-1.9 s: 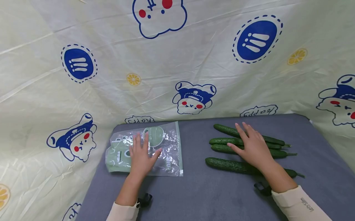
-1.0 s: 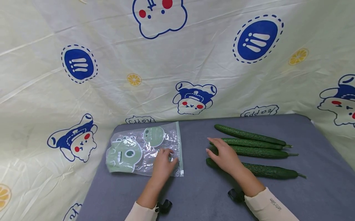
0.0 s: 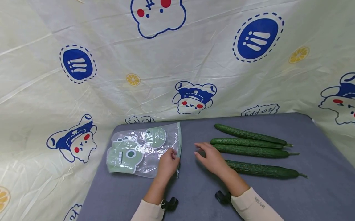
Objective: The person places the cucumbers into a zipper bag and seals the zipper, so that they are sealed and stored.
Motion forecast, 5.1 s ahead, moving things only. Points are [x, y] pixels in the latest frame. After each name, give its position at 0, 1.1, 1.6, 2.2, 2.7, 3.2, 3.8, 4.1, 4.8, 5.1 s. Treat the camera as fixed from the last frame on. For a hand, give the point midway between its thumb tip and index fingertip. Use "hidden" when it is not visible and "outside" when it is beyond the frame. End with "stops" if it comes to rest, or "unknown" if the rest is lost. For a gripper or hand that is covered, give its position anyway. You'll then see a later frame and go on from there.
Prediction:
clear zipper bag with green cartoon print: [145, 151] [153, 151] [156, 147] [152, 152] [151, 151] [152, 149] [150, 148] stops
left hand: [183, 155] [186, 149] [177, 146] [175, 142] [174, 141] [174, 140] [171, 139] stops
right hand: [200, 148] [196, 148] [200, 145] [195, 145] [195, 144] [213, 142] [241, 152] [248, 156] [270, 167] [275, 169]

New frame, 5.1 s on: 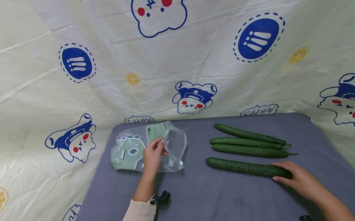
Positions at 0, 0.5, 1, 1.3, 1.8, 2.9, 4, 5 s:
clear zipper bag with green cartoon print: [148, 148] [148, 148] [147, 148] [147, 148] [147, 148] [148, 149] [150, 153] [153, 153]
long green cucumber: [252, 168] [252, 169] [249, 166] [245, 163] [238, 156] [210, 151] [188, 152] [182, 153]
left hand: [170, 139] [171, 139] [171, 139] [171, 139] [171, 139] [174, 140] [182, 143] [182, 142]
right hand: [274, 169] [275, 169] [272, 167] [268, 163] [261, 157] [233, 151] [211, 151] [205, 152]

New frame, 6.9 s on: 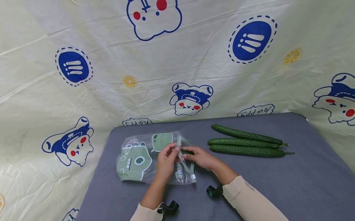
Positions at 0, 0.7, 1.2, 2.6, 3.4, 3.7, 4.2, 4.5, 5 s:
long green cucumber: [179, 153] [181, 156] [178, 158] stops
left hand: [185, 146] [183, 146] [182, 146] [180, 145] [174, 145] [172, 144] [173, 145] [174, 146] [176, 147]
right hand: [188, 150] [186, 155] [187, 155] [228, 139] [254, 137] [260, 138] [263, 144] [264, 149] [265, 152]

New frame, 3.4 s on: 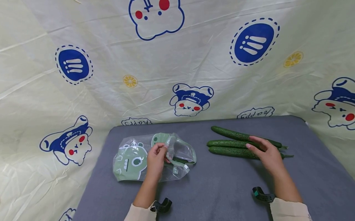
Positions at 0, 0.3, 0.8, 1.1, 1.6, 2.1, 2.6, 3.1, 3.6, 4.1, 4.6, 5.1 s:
long green cucumber: [245, 153] [245, 153] [245, 153] [246, 154] [245, 154] [245, 154] [244, 154] [242, 155] [236, 156] [227, 158] [218, 158] [205, 157]
right hand: [254, 139] [259, 140] [263, 146] [263, 151] [265, 154] [264, 154] [265, 155] [260, 156] [254, 157] [246, 157] [238, 157] [227, 155]

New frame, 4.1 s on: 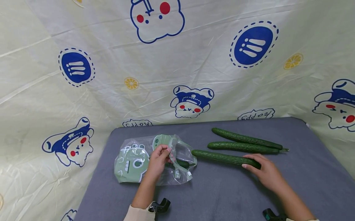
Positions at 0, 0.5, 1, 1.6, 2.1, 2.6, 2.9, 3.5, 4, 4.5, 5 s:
long green cucumber: [227, 159] [219, 159] [205, 158] [194, 159] [197, 160] [195, 159] [188, 158] [183, 158] [185, 158] [181, 156] [179, 156]
right hand: [247, 159] [238, 158] [227, 157] [219, 157] [220, 160] [218, 158] [212, 157] [205, 157] [209, 156] [201, 154] [192, 154]

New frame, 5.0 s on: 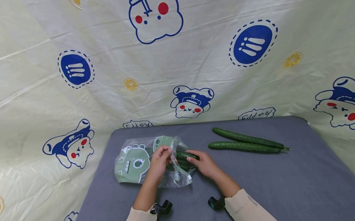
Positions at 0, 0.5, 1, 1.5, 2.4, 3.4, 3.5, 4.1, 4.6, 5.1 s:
right hand: [192, 154] [188, 153] [189, 156] [189, 158] [199, 151] [227, 141] [232, 140] [251, 137] [262, 136] [264, 141]

